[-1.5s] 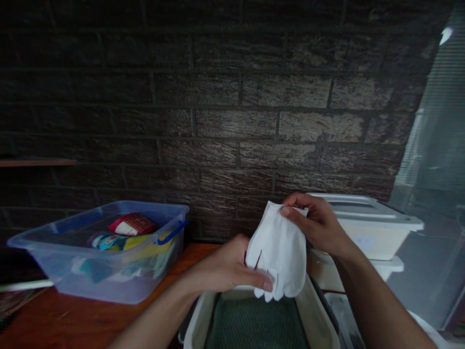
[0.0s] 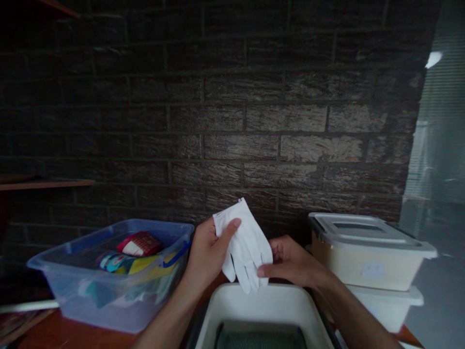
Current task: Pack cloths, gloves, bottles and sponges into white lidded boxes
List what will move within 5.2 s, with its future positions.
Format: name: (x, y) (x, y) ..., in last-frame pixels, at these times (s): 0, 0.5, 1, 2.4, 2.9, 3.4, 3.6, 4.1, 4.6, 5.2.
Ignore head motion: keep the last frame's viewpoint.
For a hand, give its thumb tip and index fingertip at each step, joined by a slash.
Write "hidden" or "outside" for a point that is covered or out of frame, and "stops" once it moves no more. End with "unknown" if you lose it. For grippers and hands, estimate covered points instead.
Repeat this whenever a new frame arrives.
white cotton gloves: (245, 242) (243, 240) (241, 236) (252, 249) (268, 268) (255, 256) (256, 248) (264, 270) (277, 315) (264, 331)
left hand: (241, 222)/(240, 226) (239, 221)/(238, 224) (236, 220)/(236, 221) (250, 232)/(250, 230) (261, 239)/(261, 249) (252, 224)/(252, 231) (247, 218)/(246, 224) (250, 234)/(242, 240) (271, 273)/(266, 274) (257, 287)/(252, 294)
right hand: (261, 281)/(254, 272) (266, 287)/(256, 275) (268, 253)/(268, 260) (271, 256)/(266, 230) (272, 242)/(271, 248) (259, 276)/(252, 266) (266, 267)/(254, 255) (279, 284)/(267, 270) (294, 324)/(282, 309) (274, 287)/(284, 301)

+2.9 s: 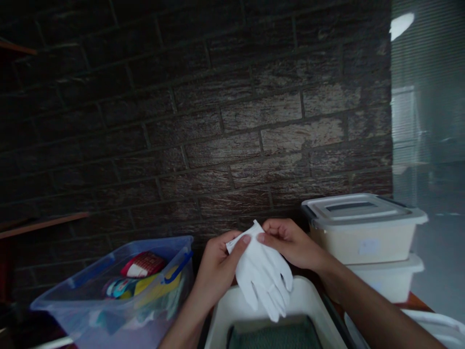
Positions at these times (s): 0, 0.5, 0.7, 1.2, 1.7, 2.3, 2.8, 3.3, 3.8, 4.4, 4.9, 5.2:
white cotton gloves: (262, 267) (247, 257) (246, 249) (255, 270) (273, 312) (262, 330) (265, 305) (265, 301) (259, 290) (257, 271) (259, 276) (259, 291)
left hand: (251, 239)/(253, 249) (237, 227)/(241, 233) (230, 222)/(233, 228) (233, 238)/(230, 245) (261, 272)/(258, 273) (250, 289)/(248, 295) (259, 285)/(266, 288) (253, 308)/(261, 320) (257, 329)/(268, 316) (265, 343)/(271, 304) (249, 317)/(254, 268) (247, 274)/(257, 258)
right hand: (261, 240)/(263, 245) (254, 276)/(249, 266) (258, 266)/(248, 255) (272, 281)/(262, 268) (292, 318)/(282, 304) (268, 284)/(282, 296) (258, 263)/(260, 272) (255, 255)/(257, 259) (249, 246)/(253, 251) (247, 233)/(252, 237) (250, 231)/(256, 240) (248, 245)/(253, 253)

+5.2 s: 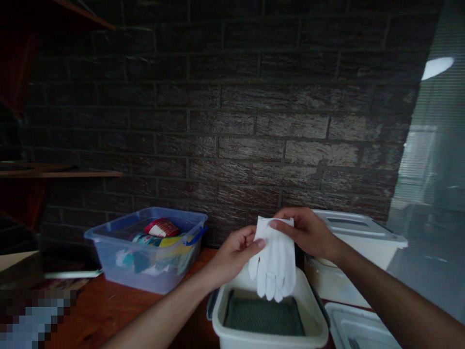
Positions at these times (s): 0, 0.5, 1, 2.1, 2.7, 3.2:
white cotton gloves: (275, 257) (269, 246) (272, 242) (272, 237) (276, 265) (276, 275)
left hand: (269, 243)/(273, 237) (272, 223)/(273, 229) (273, 214)/(274, 219) (274, 211)/(273, 217) (282, 239)/(280, 246) (279, 245)/(277, 232)
right hand: (272, 225)/(272, 232) (271, 266)/(263, 254) (274, 268)/(269, 268) (285, 260)/(281, 268) (291, 238)/(284, 246) (277, 274)/(274, 279)

